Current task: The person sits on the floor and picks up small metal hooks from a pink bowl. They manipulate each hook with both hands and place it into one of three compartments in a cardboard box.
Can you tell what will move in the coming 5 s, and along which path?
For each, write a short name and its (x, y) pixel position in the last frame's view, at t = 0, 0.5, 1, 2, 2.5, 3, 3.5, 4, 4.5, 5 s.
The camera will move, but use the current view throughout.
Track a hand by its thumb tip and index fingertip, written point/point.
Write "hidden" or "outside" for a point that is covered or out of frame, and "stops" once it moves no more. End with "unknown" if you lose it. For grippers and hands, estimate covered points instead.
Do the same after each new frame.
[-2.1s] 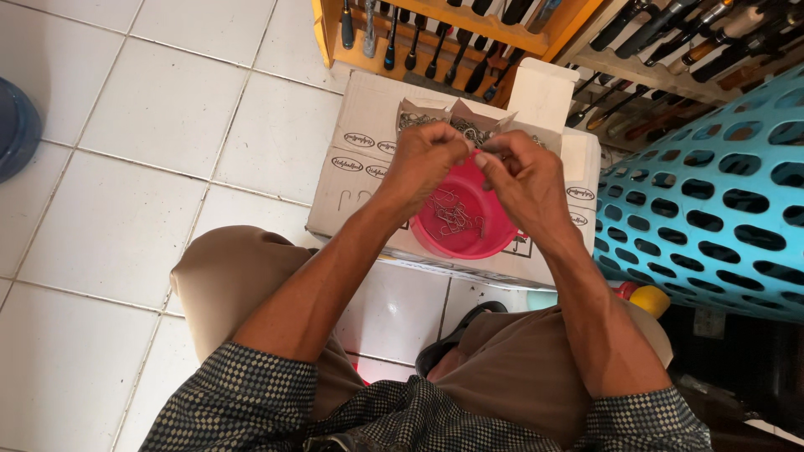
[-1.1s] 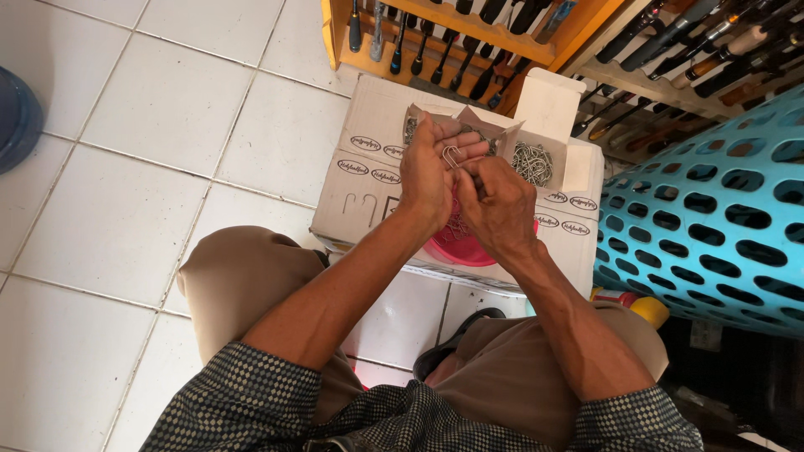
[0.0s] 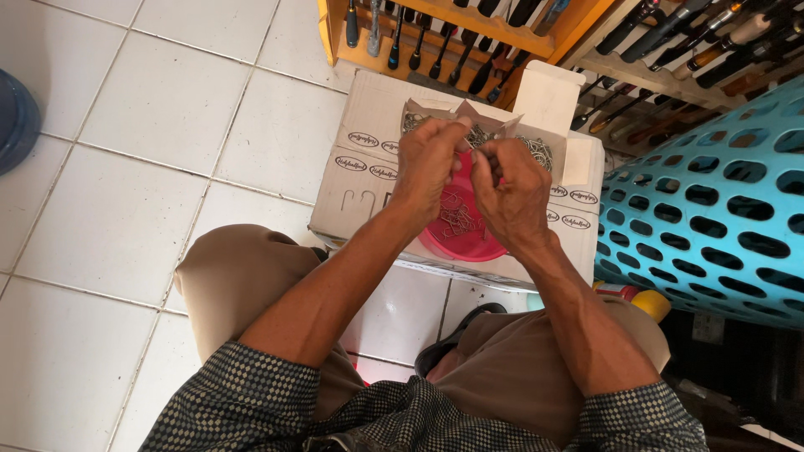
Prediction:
small metal hook: hidden hidden hidden hidden hidden hidden (467, 199) (470, 191) (481, 173) (486, 149)
left hand: (465, 122)/(468, 130) (412, 128)/(419, 132) (405, 124)/(411, 130) (444, 126)/(473, 115) (437, 144)/(463, 134) (443, 150)/(457, 144) (451, 157)/(465, 156) (458, 163)/(471, 163) (473, 178)/(479, 179) (477, 141)/(479, 139)
right hand: (481, 149)/(477, 154) (466, 212)/(462, 202) (448, 215)/(446, 221) (486, 204)/(463, 188) (467, 214)/(463, 215) (472, 201)/(464, 205) (477, 198)/(467, 196) (482, 192)/(470, 191) (486, 180)/(482, 165) (495, 155)/(488, 155)

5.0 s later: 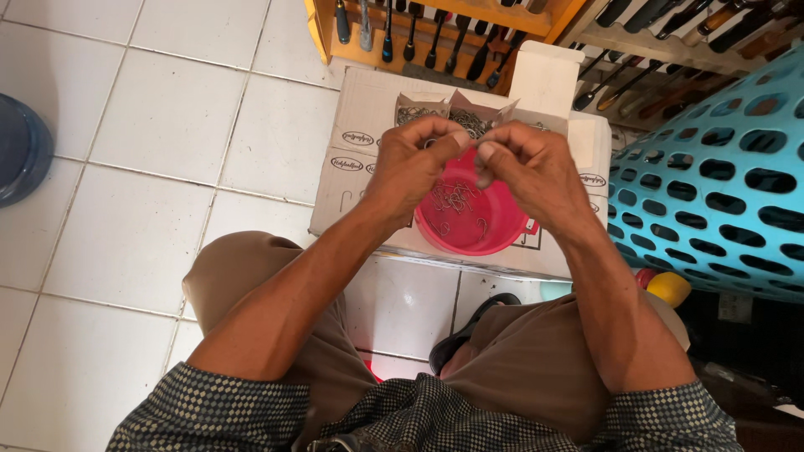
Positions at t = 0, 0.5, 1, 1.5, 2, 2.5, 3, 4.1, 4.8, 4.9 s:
small metal hook: (475, 143) (452, 148) (438, 154) (441, 176) hidden hidden hidden hidden hidden hidden
left hand: (465, 135)/(467, 132) (453, 122)/(464, 123) (411, 112)/(453, 127) (426, 131)/(452, 139) (424, 137)/(431, 123) (367, 111)/(380, 73) (392, 96)/(399, 75) (448, 133)/(471, 140) (444, 152)/(460, 161) (446, 153)/(461, 163)
right hand: (484, 149)/(477, 149) (459, 151)/(458, 151) (449, 173)/(459, 174) (451, 176)/(459, 180) (470, 160)/(471, 161) (461, 124)/(460, 140) (434, 112)/(438, 129) (480, 229)/(474, 229) (454, 213)/(465, 213) (455, 233)/(466, 224)

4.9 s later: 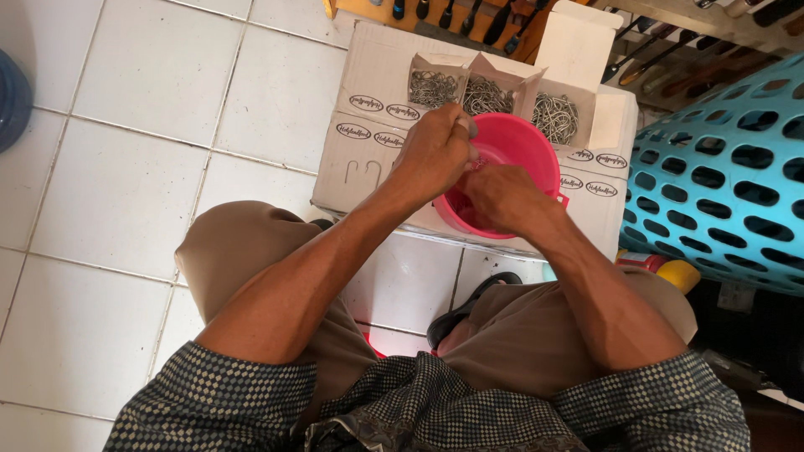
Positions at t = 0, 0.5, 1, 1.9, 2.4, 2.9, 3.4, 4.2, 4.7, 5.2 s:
small metal hook: hidden hidden (495, 141) (449, 112) (445, 120) hidden hidden hidden hidden hidden
left hand: (464, 124)/(479, 135) (461, 123)/(476, 134) (492, 138)/(494, 140) (430, 70)/(478, 91) (430, 72)/(465, 88) (396, 44)/(420, 37) (416, 54)/(444, 54) (433, 76)/(461, 79) (484, 122)/(491, 137) (484, 126)/(490, 140)
right hand: (464, 210)/(475, 202) (477, 200)/(474, 190) (488, 156)/(496, 132) (461, 139)/(465, 139) (462, 125)/(458, 130) (461, 91)/(471, 103) (466, 176)/(464, 188) (467, 178)/(468, 176) (507, 130)/(506, 113) (495, 130)/(498, 111)

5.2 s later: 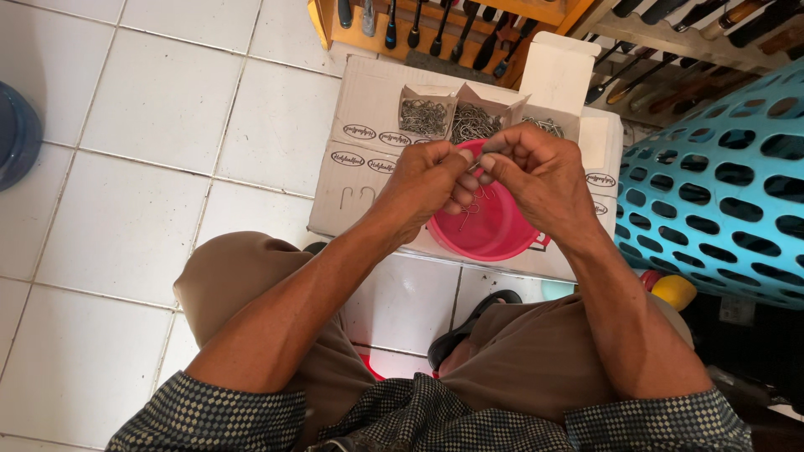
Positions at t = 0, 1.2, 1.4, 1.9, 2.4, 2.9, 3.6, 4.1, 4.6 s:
small metal hook: (476, 162) (440, 154) (441, 155) (429, 132) (387, 110) hidden hidden hidden hidden
left hand: (469, 156)/(477, 169) (411, 109)/(464, 127) (415, 110)/(465, 129) (456, 134)/(456, 133) (405, 119)/(410, 115) (397, 109)/(404, 109) (437, 110)/(448, 122) (458, 136)/(469, 146) (473, 181)/(478, 183)
right hand: (479, 161)/(482, 142) (456, 169)/(459, 169) (456, 170)/(460, 169) (478, 153)/(473, 154) (472, 207)/(471, 199) (481, 200)/(479, 199) (474, 194)/(476, 203) (491, 184)/(480, 181) (496, 186)/(487, 174)

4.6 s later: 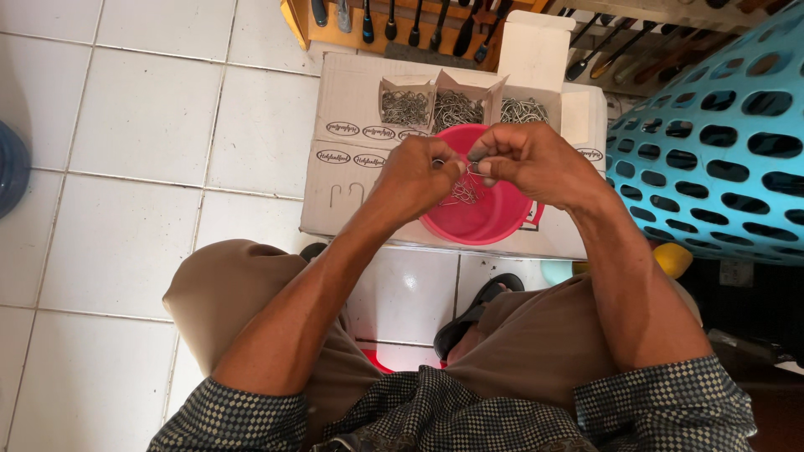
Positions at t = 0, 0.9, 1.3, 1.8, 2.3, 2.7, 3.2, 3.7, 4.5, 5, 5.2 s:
small metal hook: (469, 168) (469, 175) (478, 160) (483, 169) (482, 165) (473, 164) (462, 157) (443, 157) hidden hidden hidden
left hand: (457, 167)/(462, 168) (462, 179)/(466, 186) (462, 162)/(471, 171) (468, 163)/(475, 176) (467, 158)/(471, 171) (459, 158)/(460, 178) (453, 127)/(465, 147) (442, 119)/(460, 135) (386, 102)/(388, 103) (391, 108)/(399, 117) (394, 108)/(403, 119)
right hand: (480, 170)/(470, 159) (481, 174)/(473, 174) (495, 173)/(472, 154) (491, 164)/(481, 170) (497, 173)/(487, 178) (482, 171)/(476, 167) (475, 166)/(476, 161) (456, 165)/(458, 167) (478, 158)/(472, 155) (439, 209)/(437, 200) (433, 214)/(434, 198)

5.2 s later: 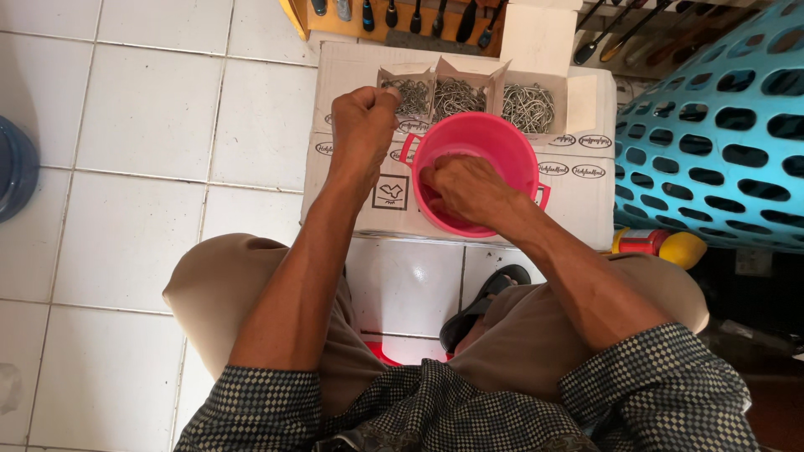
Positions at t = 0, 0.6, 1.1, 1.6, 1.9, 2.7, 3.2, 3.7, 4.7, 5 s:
small metal hook: hidden hidden hidden (454, 133) (454, 129) (424, 123) (434, 122) hidden hidden hidden
left hand: (391, 95)/(401, 107) (396, 95)/(408, 106) (400, 98)/(410, 110) (434, 116)/(443, 132) (453, 123)/(449, 135) (400, 85)/(429, 95) (434, 93)/(436, 94) (377, 99)/(381, 98) (379, 92)/(391, 101) (431, 111)/(442, 123)
right hand: (434, 204)/(435, 188) (431, 182)/(437, 188) (435, 173)/(435, 173) (455, 127)/(456, 113) (459, 121)/(463, 111) (439, 133)/(439, 145) (442, 131)/(440, 142) (452, 181)/(452, 163) (469, 162)/(462, 168) (479, 161)/(467, 164)

